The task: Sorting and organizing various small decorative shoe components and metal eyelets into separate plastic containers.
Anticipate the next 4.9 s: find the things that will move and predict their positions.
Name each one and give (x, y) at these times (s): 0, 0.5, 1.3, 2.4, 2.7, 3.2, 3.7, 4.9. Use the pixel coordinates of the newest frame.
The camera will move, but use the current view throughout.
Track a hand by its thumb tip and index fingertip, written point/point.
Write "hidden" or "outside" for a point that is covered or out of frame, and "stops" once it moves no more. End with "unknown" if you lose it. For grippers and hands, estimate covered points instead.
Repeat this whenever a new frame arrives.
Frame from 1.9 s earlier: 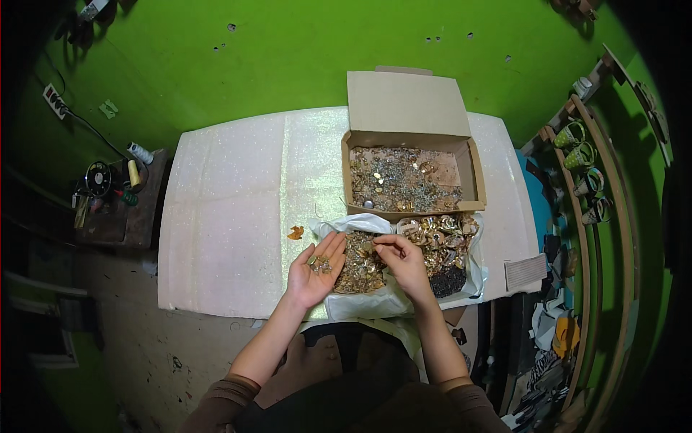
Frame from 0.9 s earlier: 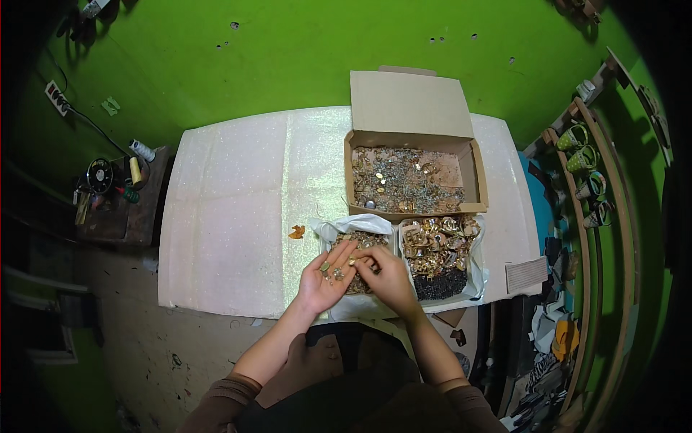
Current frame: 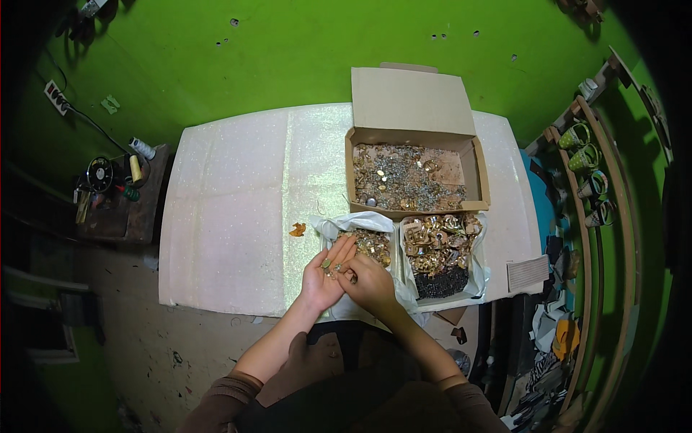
right hand: (340, 276)/(347, 271) (372, 257)/(376, 253) (344, 270)/(344, 261) (349, 267)/(351, 262) (361, 258)/(362, 256) (346, 270)/(349, 262) (338, 278)/(341, 271) (339, 275)/(340, 263)

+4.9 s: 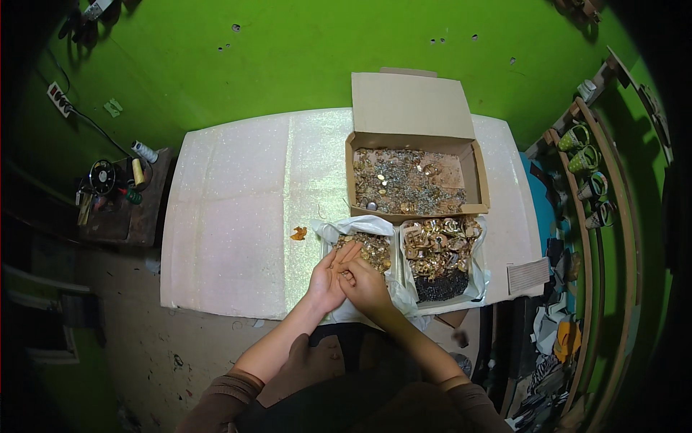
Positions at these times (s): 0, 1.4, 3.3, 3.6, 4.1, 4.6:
right hand: (340, 278)/(341, 266) (368, 248)/(356, 247) (386, 252)/(377, 229) (386, 260)/(376, 244) (373, 275)/(368, 258) (419, 266)/(416, 245)

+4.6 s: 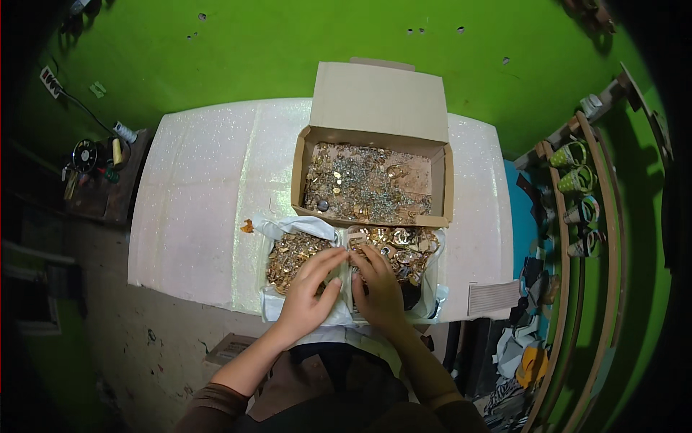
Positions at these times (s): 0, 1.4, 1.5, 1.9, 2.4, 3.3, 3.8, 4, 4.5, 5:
handful of silver and gold metal pieces: hidden hidden hidden (390, 185) (350, 199) (340, 203) (359, 192) (368, 201) (316, 270) (274, 287)
left hand: (336, 281)/(341, 254) (346, 184)/(354, 181) (346, 185)/(354, 182) (353, 181)/(366, 178) (342, 184)/(353, 175) (330, 187)/(343, 176) (350, 177)/(360, 172) (357, 185)/(368, 178) (307, 251)/(327, 241) (267, 268)/(286, 258)
right hand: (358, 277)/(355, 255) (389, 216)/(379, 211) (390, 217)/(380, 213) (386, 199)/(381, 194) (382, 185)/(371, 179) (388, 180)/(382, 175) (377, 176)/(366, 172) (383, 176)/(375, 173) (359, 229)/(339, 230) (319, 280)/(310, 255)

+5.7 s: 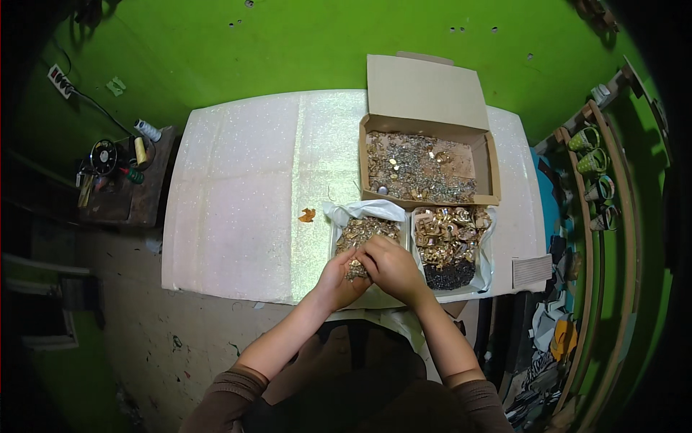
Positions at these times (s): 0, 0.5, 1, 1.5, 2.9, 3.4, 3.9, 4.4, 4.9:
left hand: (351, 248)/(366, 248) (346, 244)/(362, 247) (350, 244)/(374, 238) (346, 248)/(367, 241) (343, 243)/(364, 229) (345, 246)/(364, 232) (344, 245)/(364, 232) (346, 246)/(368, 235) (350, 247)/(374, 237)
right hand: (362, 257)/(364, 253) (356, 258)/(359, 253) (356, 264)/(351, 259) (370, 253)/(368, 250) (367, 263)/(369, 264) (380, 258)/(381, 260) (394, 250)/(397, 239) (362, 276)/(360, 250) (364, 273)/(362, 260)

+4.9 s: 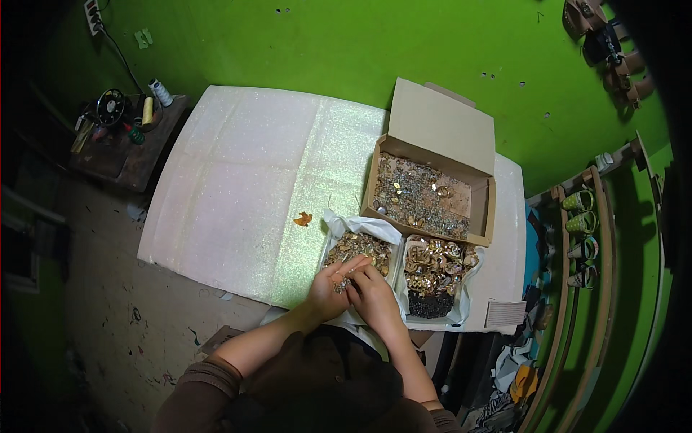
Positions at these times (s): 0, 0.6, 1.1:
left hand: (341, 260)/(365, 256) (339, 260)/(363, 252) (331, 254)/(350, 243)
right hand: (351, 289)/(351, 276) (360, 283)/(363, 272) (390, 269)/(385, 264)

